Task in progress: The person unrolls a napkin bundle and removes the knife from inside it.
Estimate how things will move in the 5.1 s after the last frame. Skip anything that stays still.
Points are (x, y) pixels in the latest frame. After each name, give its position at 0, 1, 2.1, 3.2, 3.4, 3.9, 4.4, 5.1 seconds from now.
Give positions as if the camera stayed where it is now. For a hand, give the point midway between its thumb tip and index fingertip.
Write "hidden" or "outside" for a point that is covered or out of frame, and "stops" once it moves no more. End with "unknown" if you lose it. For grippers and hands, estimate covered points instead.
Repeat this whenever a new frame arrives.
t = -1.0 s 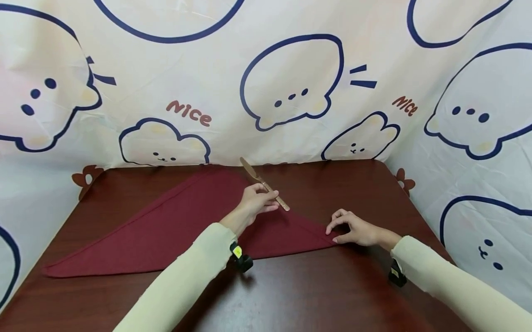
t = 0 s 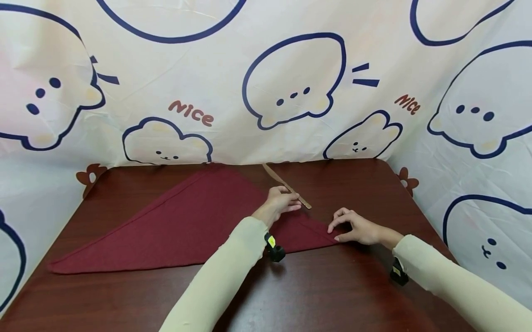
wooden knife: (288, 186) (294, 193) (298, 199) (299, 196) stops
left hand: (290, 192) (297, 199) (297, 203) (297, 205) (299, 206) (300, 206) (304, 208) (293, 203)

